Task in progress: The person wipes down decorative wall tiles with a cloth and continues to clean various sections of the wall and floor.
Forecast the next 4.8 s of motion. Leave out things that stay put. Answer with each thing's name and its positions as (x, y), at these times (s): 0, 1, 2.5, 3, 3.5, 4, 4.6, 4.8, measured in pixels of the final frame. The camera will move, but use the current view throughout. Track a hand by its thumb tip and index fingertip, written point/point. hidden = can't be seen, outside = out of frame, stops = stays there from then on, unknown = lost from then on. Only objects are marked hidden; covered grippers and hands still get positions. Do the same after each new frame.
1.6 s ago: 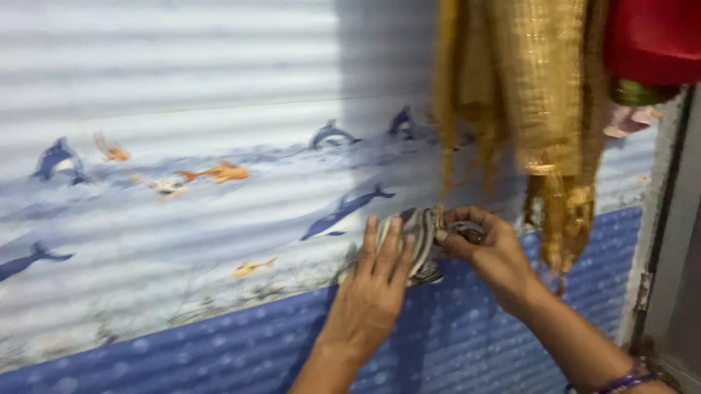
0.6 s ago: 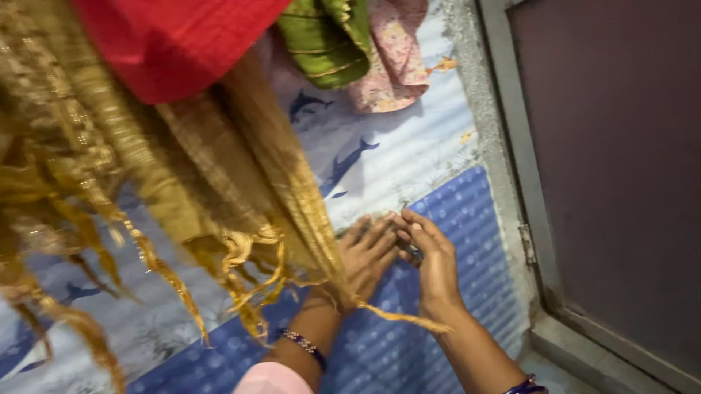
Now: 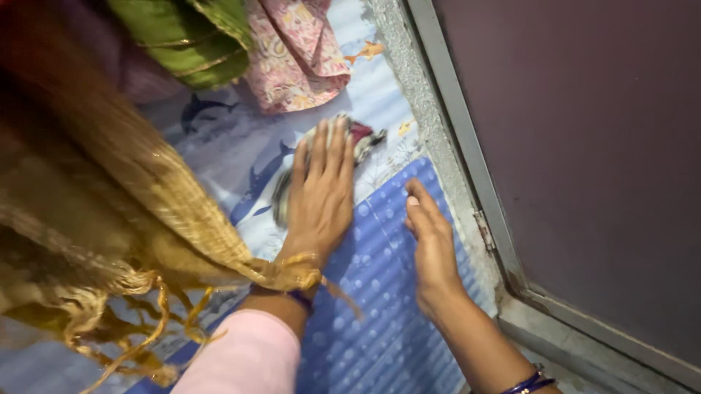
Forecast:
striped grey and white cleaning cloth: (326, 153) (354, 196) (217, 334) (206, 358) (203, 356) (227, 343) (328, 93) (345, 58)
left hand: (344, 173)/(346, 131) (360, 236)/(365, 193) (224, 392)/(227, 341) (233, 389)/(225, 349) (239, 387)/(230, 343) (258, 372)/(266, 325) (350, 143)/(358, 97) (365, 95)/(383, 44)
right hand: (412, 202)/(409, 183) (404, 235)/(410, 214) (276, 321)/(271, 276) (231, 368)/(231, 326) (234, 369)/(225, 321) (276, 343)/(244, 304) (409, 179)/(405, 126) (431, 169)/(431, 119)

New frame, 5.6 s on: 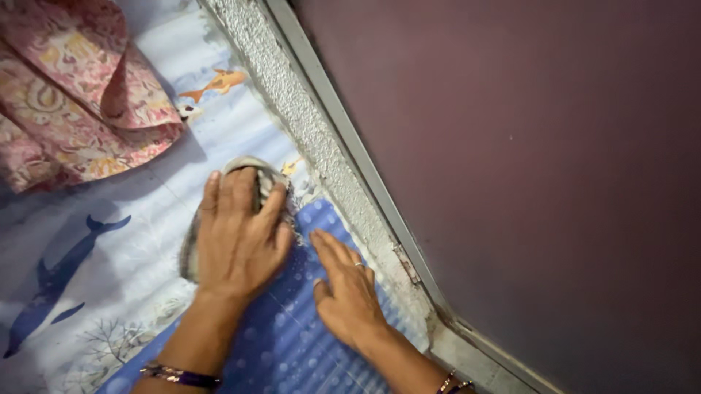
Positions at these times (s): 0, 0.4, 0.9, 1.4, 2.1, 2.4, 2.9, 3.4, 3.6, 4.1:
striped grey and white cleaning cloth: (241, 192) (327, 255) (306, 203) (307, 191) (273, 172) (143, 242) (303, 193) (273, 189) (281, 216) (136, 362)
left hand: (279, 220)/(278, 183) (351, 282)/(363, 252) (320, 242)/(328, 200) (322, 237)/(331, 195) (283, 223)/(286, 183) (179, 284)/(166, 237) (309, 239)/(317, 203) (289, 235)/(291, 195) (288, 261)/(292, 224) outside/(152, 364)
right hand: (321, 286)/(315, 234) (368, 264)/(379, 212) (336, 266)/(350, 238) (337, 240)/(361, 219) (313, 241)/(332, 208) (281, 263)/(301, 224) (301, 251)/(320, 214) (300, 257)/(316, 224) (291, 262)/(306, 225) (239, 344)/(243, 297)

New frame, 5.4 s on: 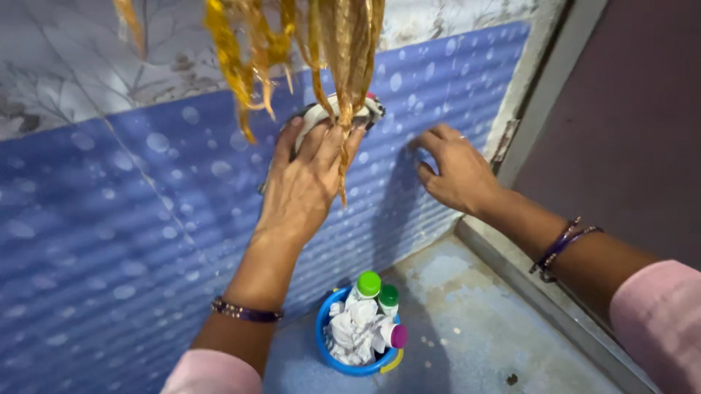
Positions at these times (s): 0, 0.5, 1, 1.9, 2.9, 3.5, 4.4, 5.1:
striped grey and white cleaning cloth: (332, 114) (356, 205) (345, 294) (295, 376) outside outside outside (138, 284)
small blue bucket with bottles and crumpled paper: (359, 331) (359, 331) (359, 331) (341, 342) outside outside outside outside
left hand: (330, 166)/(358, 125) (365, 238)/(384, 213) (347, 290)/(339, 283) (303, 359)/(302, 363) outside outside outside (199, 338)/(214, 299)
right hand: (421, 173)/(412, 145) (393, 274)/(381, 270) (396, 282)/(377, 283) (347, 291)/(348, 303) outside outside (124, 359)/(137, 345) (268, 115)/(247, 146)

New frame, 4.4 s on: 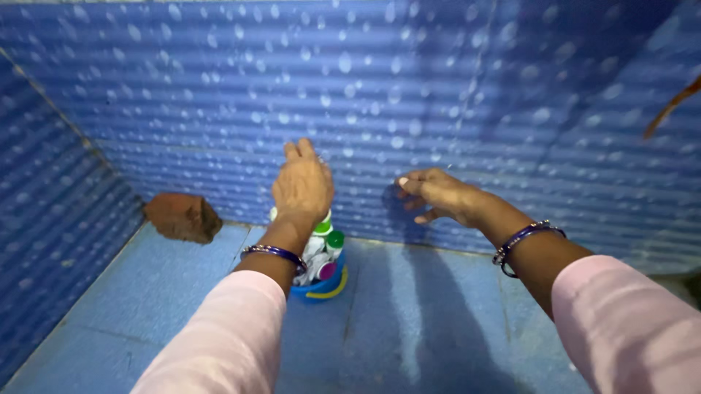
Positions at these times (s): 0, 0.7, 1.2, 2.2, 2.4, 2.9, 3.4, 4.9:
striped grey and white cleaning cloth: (276, 213) (537, 104) outside outside outside outside outside outside
left hand: (322, 166)/(307, 147) (535, 155)/(569, 133) outside outside outside outside outside outside
right hand: (403, 181)/(399, 184) (669, 37)/(614, 62) outside outside outside outside outside outside

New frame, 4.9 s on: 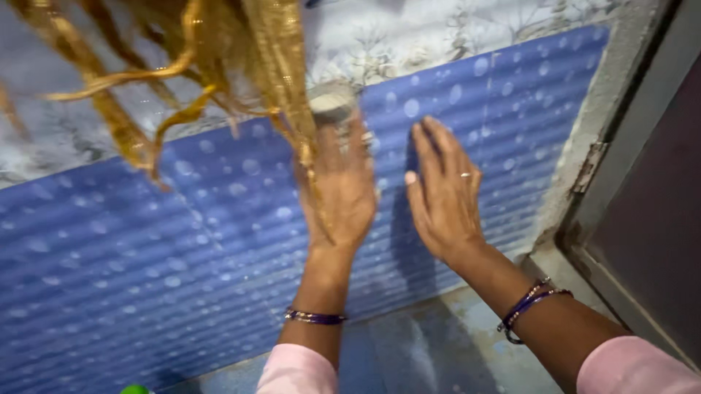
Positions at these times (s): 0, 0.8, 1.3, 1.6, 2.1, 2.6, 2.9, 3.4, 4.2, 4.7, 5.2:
striped grey and white cleaning cloth: (334, 115) (195, 238) (176, 268) (228, 319) (178, 298) (266, 290) (250, 286) (291, 284) (284, 310) (435, 271) (407, 262)
left hand: (371, 157)/(352, 108) (215, 227)/(163, 235) (183, 266)/(146, 281) (198, 324)/(189, 341) (174, 292)/(141, 315) (223, 296)/(214, 315) (243, 277)/(219, 301) (272, 280)/(250, 301) (350, 280)/(347, 282) (423, 259)/(429, 253) (394, 294)/(426, 274)
right hand: (411, 178)/(418, 128) (278, 235)/(283, 249) (269, 249)/(276, 271) (264, 261)/(273, 285) (290, 261)/(301, 287) (339, 249)/(349, 274) (352, 249)/(362, 275) (363, 244)/(377, 266) (377, 246)/(392, 266) (448, 228)/(460, 256) (481, 249)/(489, 253)

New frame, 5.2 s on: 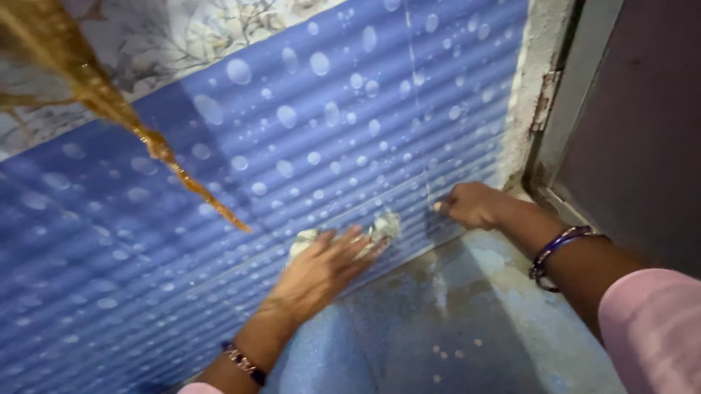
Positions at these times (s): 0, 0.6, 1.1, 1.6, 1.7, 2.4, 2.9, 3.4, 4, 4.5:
striped grey and white cleaning cloth: (350, 239) (401, 189) (392, 186) (377, 211) (401, 185) (444, 217) (468, 210) (398, 191) (377, 152) (250, 203)
left hand: (341, 275)/(372, 249) (369, 223)/(399, 197) (342, 216)/(401, 200) (339, 237)/(386, 215) (358, 212)/(412, 197) (434, 242)/(452, 219) (477, 225)/(490, 203) (378, 222)/(386, 196) (356, 184)/(363, 158) (221, 240)/(227, 201)
right hand: (434, 211)/(446, 212) (438, 232)/(439, 224) (430, 212)/(425, 220) (458, 218)/(447, 216) (444, 201)/(435, 202) (500, 188)/(496, 191) (524, 182)/(519, 184) (482, 196)/(477, 196) (437, 189)/(426, 194) (367, 164)/(357, 160)

